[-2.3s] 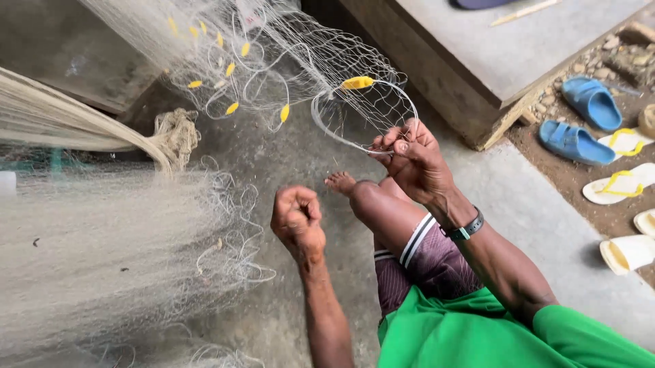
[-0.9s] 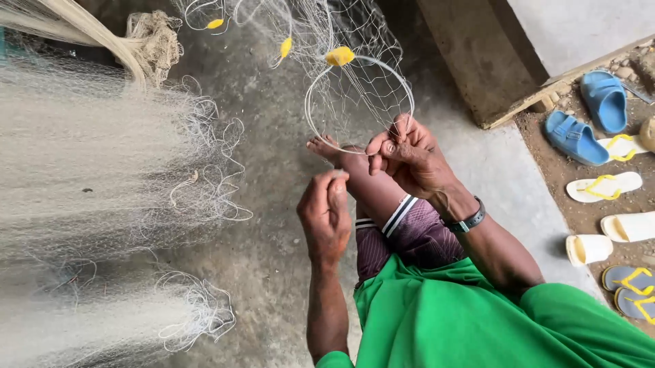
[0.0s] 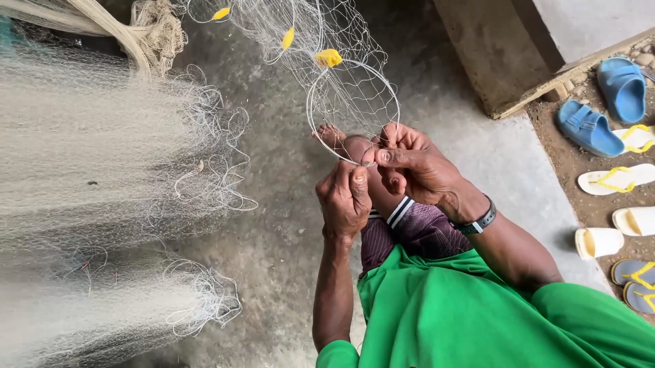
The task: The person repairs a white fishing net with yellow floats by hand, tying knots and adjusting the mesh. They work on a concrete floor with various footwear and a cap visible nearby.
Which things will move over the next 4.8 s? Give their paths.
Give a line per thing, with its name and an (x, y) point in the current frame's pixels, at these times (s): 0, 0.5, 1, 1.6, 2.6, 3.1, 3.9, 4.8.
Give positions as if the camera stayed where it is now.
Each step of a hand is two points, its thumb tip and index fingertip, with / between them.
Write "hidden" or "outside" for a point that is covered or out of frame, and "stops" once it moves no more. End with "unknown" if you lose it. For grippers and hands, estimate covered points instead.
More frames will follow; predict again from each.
white fishing net with yellow floats: (333, 72) (329, 78) (330, 76) (306, 55) (352, 41) (353, 37) (357, 40) (362, 5)
small metal blade: hidden hidden hidden (335, 184) (370, 143) (378, 148) hidden (346, 149)
left hand: (358, 173)/(362, 179) (353, 167)/(365, 190) (352, 164)/(362, 193) (329, 163)/(333, 158) (361, 145)/(363, 144) (406, 160)/(380, 144) (387, 146)/(386, 166) (412, 122)/(380, 130)
right hand: (378, 156)/(393, 147) (370, 164)/(388, 148) (366, 162)/(386, 148) (379, 127)/(370, 110) (400, 140)/(421, 129) (400, 152)/(422, 141) (398, 157)/(420, 148) (407, 144)/(427, 146)

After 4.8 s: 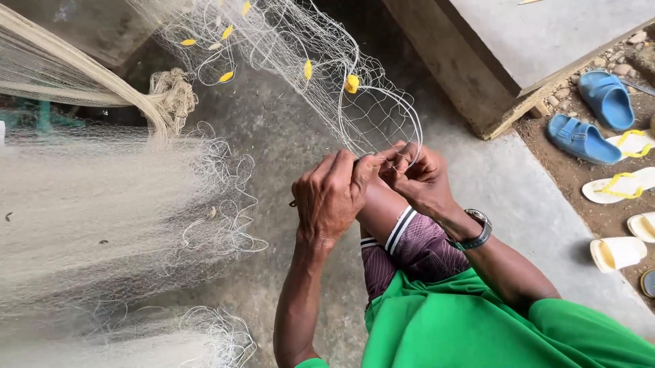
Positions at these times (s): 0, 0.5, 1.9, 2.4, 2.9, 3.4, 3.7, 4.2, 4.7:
white fishing net with yellow floats: (322, 72) (319, 81) (278, 55) (279, 29) (264, 42) (283, 39) (282, 25) (285, 14) (281, 20)
small metal blade: (322, 188) hidden (327, 196) hidden hidden hidden hidden (371, 134) (372, 133)
left hand: (376, 160)/(351, 169) (366, 161)/(362, 187) (318, 181)/(323, 179) (394, 149)/(383, 143) (374, 146)/(381, 154) (384, 161)/(374, 182) (347, 148)/(356, 148) (370, 138)/(367, 128) (374, 133)/(377, 125)
right hand: (381, 178)/(399, 178) (378, 171)/(400, 167) (400, 116)/(406, 116) (420, 137)/(429, 133) (390, 148)/(405, 153) (411, 138)/(419, 138) (410, 127)/(423, 127) (390, 114)/(420, 122) (388, 123)/(421, 128)

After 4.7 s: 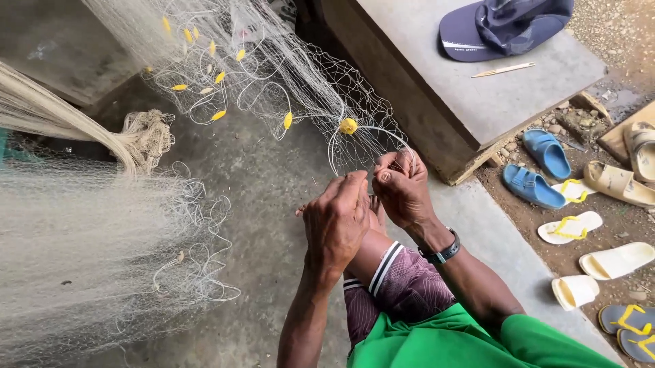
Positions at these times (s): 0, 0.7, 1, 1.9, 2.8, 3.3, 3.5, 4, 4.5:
white fishing net with yellow floats: (281, 82) (282, 88) (281, 85) (282, 86) (292, 90) (283, 89) (277, 92) (286, 91) (282, 94)
small metal blade: (363, 182) (364, 181) (368, 203) hidden (350, 179) (369, 202) (378, 203) hidden hidden
left hand: (364, 182)/(365, 174) (360, 186)/(364, 175) (369, 208)/(371, 195) (336, 195)/(342, 181) (344, 184)/(349, 183) (370, 189)/(367, 185) (378, 189)/(378, 189) (376, 188)/(364, 174) (368, 187)/(369, 184)

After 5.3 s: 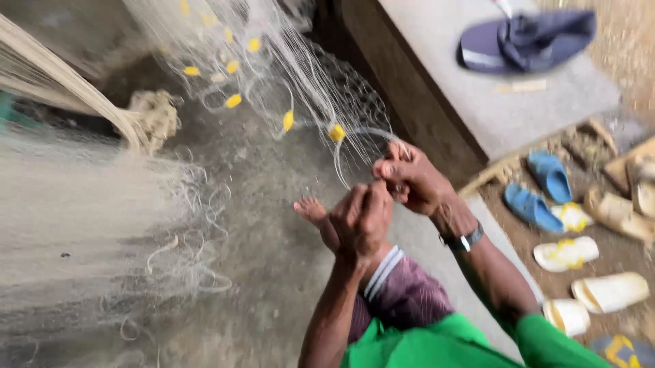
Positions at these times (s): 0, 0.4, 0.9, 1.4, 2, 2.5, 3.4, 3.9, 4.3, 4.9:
white fishing net with yellow floats: (287, 82) (290, 83) (311, 78) (311, 83) (313, 90) (314, 92) (302, 101) (300, 67) (278, 80) (226, 89)
small metal blade: hidden hidden (379, 171) (382, 175) (385, 181) (362, 204) (331, 234) (349, 211) (333, 235) (292, 261)
left hand: (380, 188)/(377, 188) (388, 183)/(388, 185) (370, 176)/(372, 175) (377, 177)/(380, 177) (377, 181)/(384, 182) (372, 205)/(382, 205) (316, 215)/(324, 207) (358, 199)/(361, 195) (349, 226)/(356, 220) (289, 246)/(294, 239)
right hand: (376, 169)/(395, 161) (390, 171)/(406, 160) (394, 173)/(415, 166) (390, 177)/(411, 169) (390, 182)/(411, 174) (383, 191)/(408, 189) (406, 158)/(403, 154) (464, 146)/(467, 144) (421, 137)/(408, 148) (318, 92)/(318, 95)

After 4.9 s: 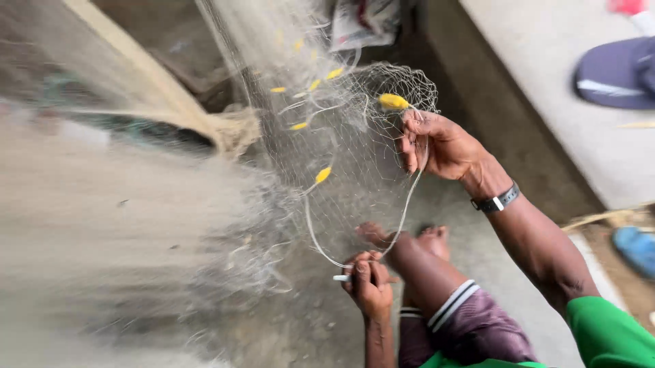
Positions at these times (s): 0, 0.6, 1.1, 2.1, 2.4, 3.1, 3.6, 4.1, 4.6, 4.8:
white fishing net with yellow floats: (322, 118) (374, 87) (368, 72) (407, 48) (413, 49) (425, 43) (420, 43) (406, 51) (417, 35) (414, 34)
small metal blade: (363, 279) (386, 240) (403, 234) (443, 166) (464, 129) hidden hidden hidden (469, 124) (446, 141)
left hand: (362, 264)/(367, 257) (388, 225)/(393, 219) (411, 218)/(418, 216) (452, 135)/(461, 134) (498, 157)/(467, 132) (492, 127)/(479, 145) (481, 127)/(463, 155) (469, 116)/(457, 149) (502, 140)/(468, 131) (492, 123)/(466, 137)
right hand: (410, 125)/(410, 128) (463, 122)/(461, 123) (498, 105)/(492, 105) (500, 123)/(492, 126) (507, 120)/(499, 123) (519, 122)/(514, 125) (511, 118)/(506, 122) (505, 114)/(499, 120) (520, 113)/(515, 115) (518, 116)/(513, 118)

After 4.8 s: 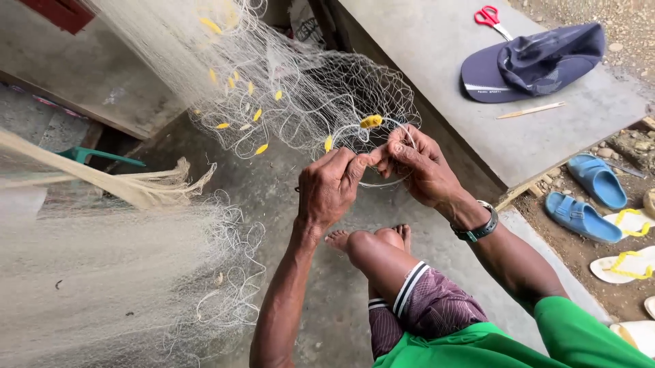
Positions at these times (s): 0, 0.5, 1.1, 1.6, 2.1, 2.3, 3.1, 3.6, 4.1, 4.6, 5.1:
white fishing net with yellow floats: (287, 92) (279, 96) (253, 114) (219, 171) (215, 178) (219, 168) (244, 110) (259, 89) (255, 76) (234, 70) (228, 80)
small metal blade: (338, 176) (308, 212) (277, 249) (207, 357) (220, 346) (245, 315) (302, 234) (297, 216) (283, 202) (264, 182) (233, 150)
left hand: (365, 158)/(353, 170) (364, 168)/(357, 190) (270, 232)/(277, 225) (169, 364)/(172, 355) (194, 341)/(199, 334) (222, 307)/(227, 302) (283, 220)/(289, 215) (276, 201)/(282, 196) (262, 173)/(266, 165) (325, 113)/(303, 109) (301, 105)/(297, 122)
right hand: (392, 145)/(391, 146) (392, 144)/(391, 146) (345, 123)/(334, 131) (294, 140)/(268, 166) (283, 166)/(274, 166) (296, 148)/(297, 153) (357, 63)/(356, 70) (363, 78)/(359, 86) (347, 89)/(342, 93) (347, 94)/(339, 98) (345, 94)/(339, 97)

